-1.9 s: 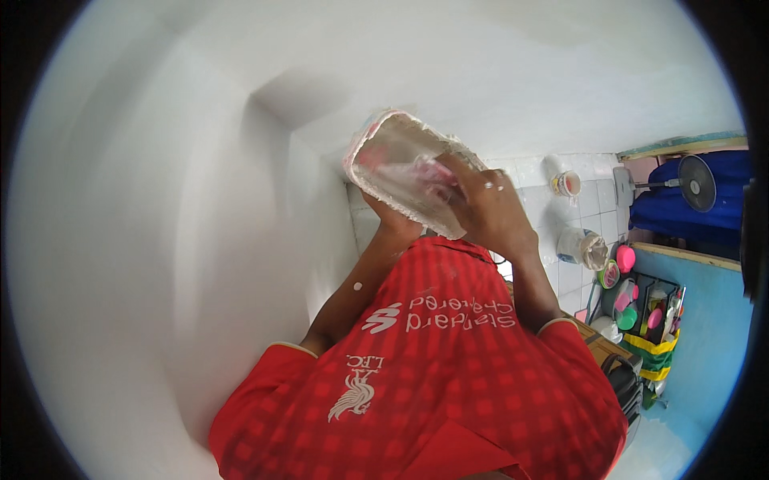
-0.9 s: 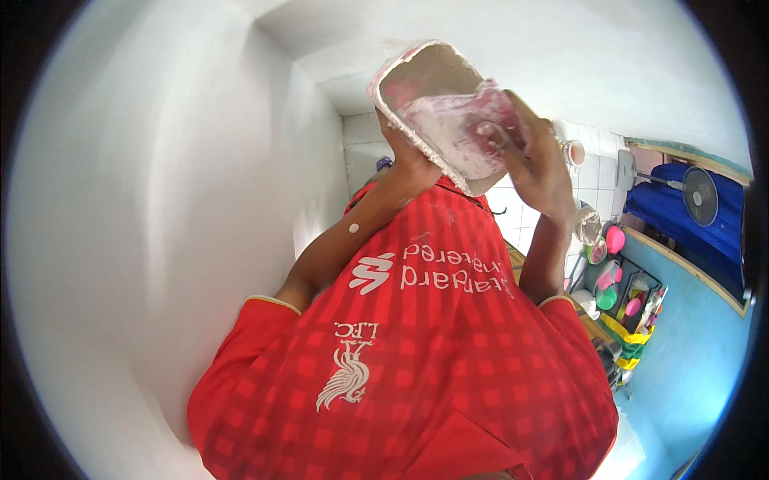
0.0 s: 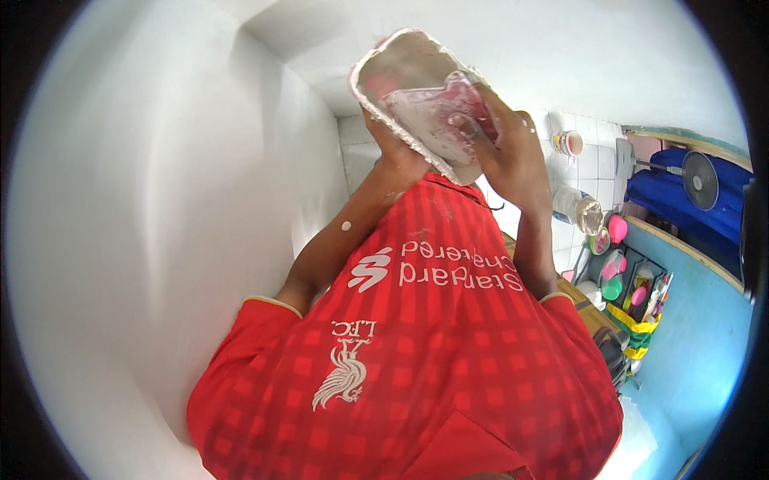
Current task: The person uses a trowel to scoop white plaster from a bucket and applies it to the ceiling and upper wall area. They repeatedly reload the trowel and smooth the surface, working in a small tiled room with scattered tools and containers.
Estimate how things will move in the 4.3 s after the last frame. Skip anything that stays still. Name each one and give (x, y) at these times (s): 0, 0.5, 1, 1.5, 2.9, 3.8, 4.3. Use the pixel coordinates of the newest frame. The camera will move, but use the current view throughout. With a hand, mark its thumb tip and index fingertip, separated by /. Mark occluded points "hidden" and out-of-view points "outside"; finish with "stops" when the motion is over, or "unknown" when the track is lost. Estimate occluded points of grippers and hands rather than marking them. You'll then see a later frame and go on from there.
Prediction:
red plastic putty scraper: (442, 116) (453, 107) (455, 104) (437, 110) (423, 114) (416, 115) (423, 118)
right hand: (456, 126)/(459, 86) (472, 122)/(472, 80) (478, 113)/(482, 74) (455, 131)/(457, 94) (442, 127)/(437, 86) (440, 128)/(435, 90) (444, 134)/(440, 95)

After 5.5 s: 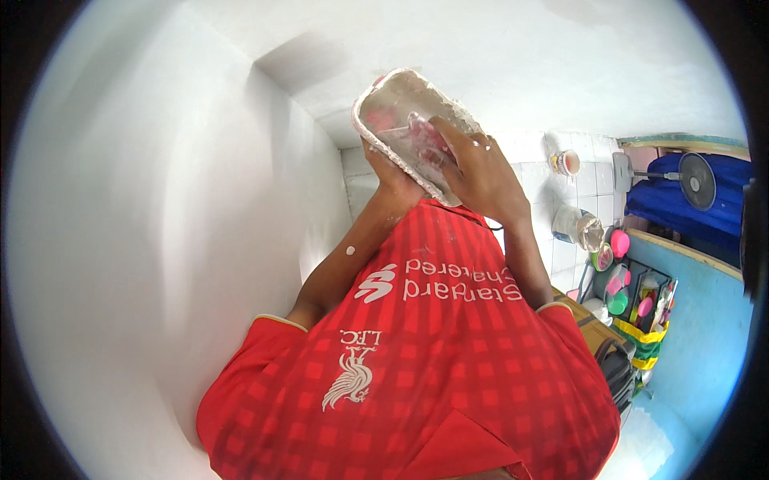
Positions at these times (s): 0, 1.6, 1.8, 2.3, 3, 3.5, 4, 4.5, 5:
plaster-coated rectangular plastic tub: (415, 132) (425, 140) (428, 142) (430, 138) (420, 123) (444, 136) (417, 127) (417, 126) (409, 124)
red plastic putty scraper: (419, 140) (515, 96) (501, 73) (443, 82) (439, 45) (502, 38) (485, 94) (481, 91) (482, 104)
left hand: (368, 117)/(407, 97) (405, 152)/(428, 113) (430, 163)/(421, 116) (378, 125)/(421, 105) (370, 108)/(411, 89) (413, 126)/(435, 103) (399, 121)/(411, 98) (427, 122)/(418, 98) (368, 116)/(407, 94)
right hand: (436, 157)/(432, 123) (534, 93)/(521, 73) (520, 82)/(511, 73) (452, 84)/(438, 84) (442, 30)/(438, 33) (513, 61)/(503, 52) (508, 101)/(497, 98) (507, 87)/(490, 87) (510, 97)/(495, 108)

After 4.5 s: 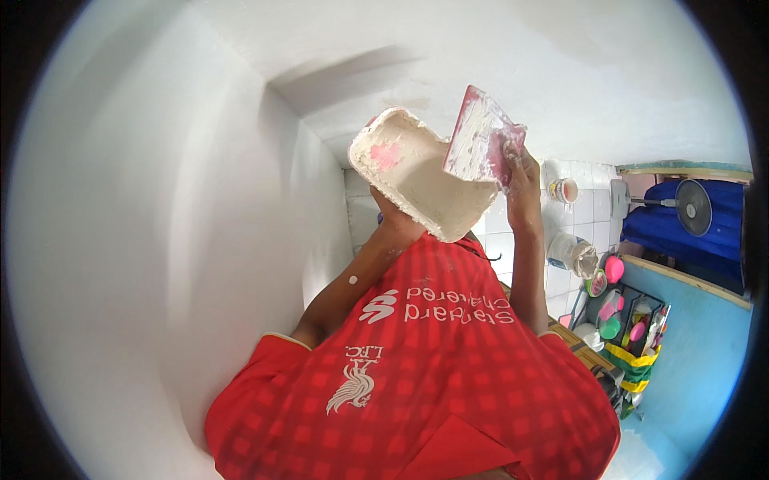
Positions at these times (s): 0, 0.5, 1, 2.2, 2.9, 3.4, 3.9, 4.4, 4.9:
red plastic putty scraper: (483, 142) (483, 157) (480, 169) (515, 135) (541, 143) (435, 193) (420, 177) (436, 179) (439, 180)
left hand: (429, 173)/(421, 146) (372, 162)/(411, 140) (377, 170)/(410, 142) (372, 160)/(409, 139) (378, 167)/(421, 149) (398, 178)/(437, 164) (432, 206)/(398, 154) (433, 188)/(392, 142) (407, 172)/(395, 132)
right hand: (509, 140)/(492, 137) (510, 153)/(495, 160) (512, 162)/(501, 163) (532, 156)/(519, 158) (553, 166)/(547, 167) (454, 205)/(452, 186) (428, 189)/(430, 156) (441, 181)/(446, 147) (444, 184)/(447, 151)

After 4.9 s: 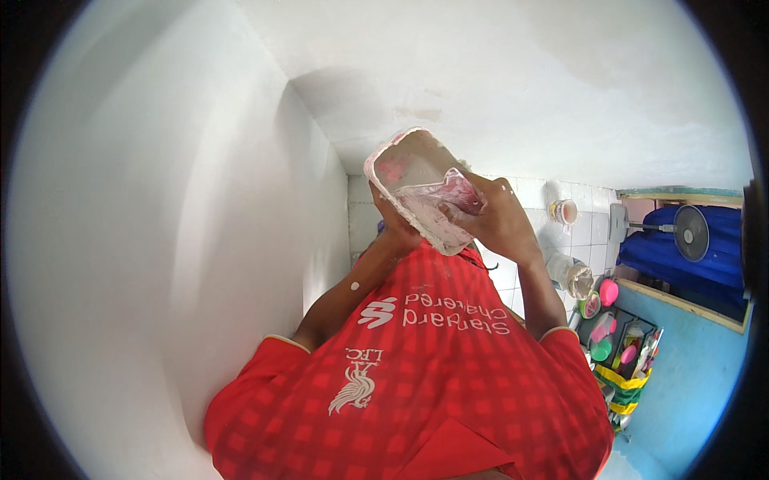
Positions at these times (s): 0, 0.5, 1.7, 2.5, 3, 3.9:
plaster-coated rectangular plastic tub: (421, 187) (424, 185) (419, 188) (421, 196) (426, 199) (549, 220)
red plastic putty scraper: (441, 202) (447, 204) (473, 146) (521, 86) (445, 207) (589, 242)
left hand: (411, 192)/(402, 151) (385, 180)/(416, 152) (375, 172)/(413, 155) (382, 179)/(417, 163) (400, 184)/(438, 176) (558, 221)/(561, 220)
right hand: (446, 207)/(451, 175) (451, 203)/(457, 180) (483, 149)/(478, 145) (531, 105)/(519, 96) (457, 221)/(466, 214) (591, 251)/(592, 237)

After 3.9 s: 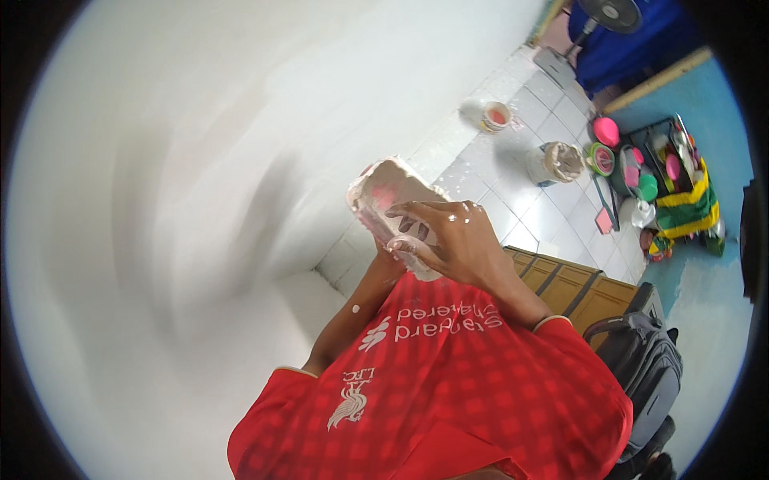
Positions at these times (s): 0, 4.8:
right hand: (397, 242)/(404, 214) (519, 209)/(523, 210)

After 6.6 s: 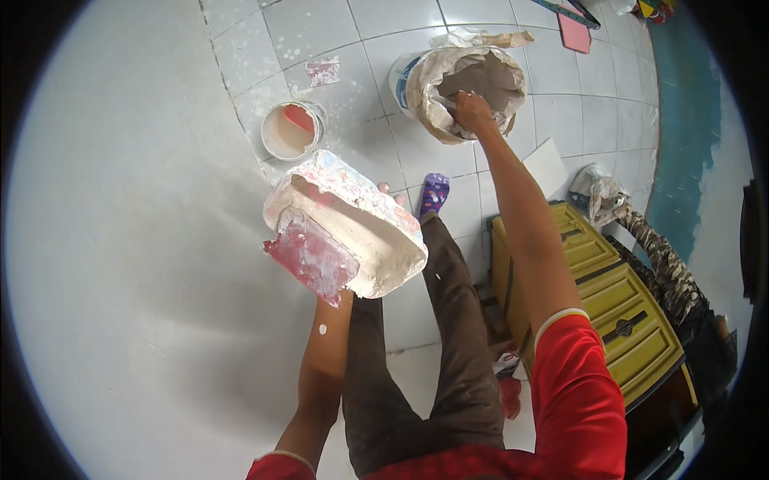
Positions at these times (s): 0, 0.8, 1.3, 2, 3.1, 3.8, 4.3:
plaster-coated rectangular plastic tub: (348, 224) (346, 209) (349, 207) (347, 163) (361, 161) (343, 179) (349, 177)
red plastic putty scraper: (311, 256) (308, 241) (305, 241) (316, 194) (337, 190) (316, 206) (323, 204)
white-handled trowel: (446, 103) (461, 110) (453, 110) (487, 104) (435, 229) (479, 96) (472, 69)
left hand: (301, 203)/(351, 175) (300, 195)/(350, 165) (301, 184)/(359, 154) (300, 150)/(348, 120) (311, 159)/(342, 134) (306, 166)/(342, 139) (317, 163)/(356, 145)
right hand: (456, 103)/(456, 101) (464, 121)/(471, 108) (464, 136)/(469, 124) (500, 147)/(507, 135) (460, 266)/(459, 229) (498, 101)/(501, 90) (474, 83)/(475, 85)

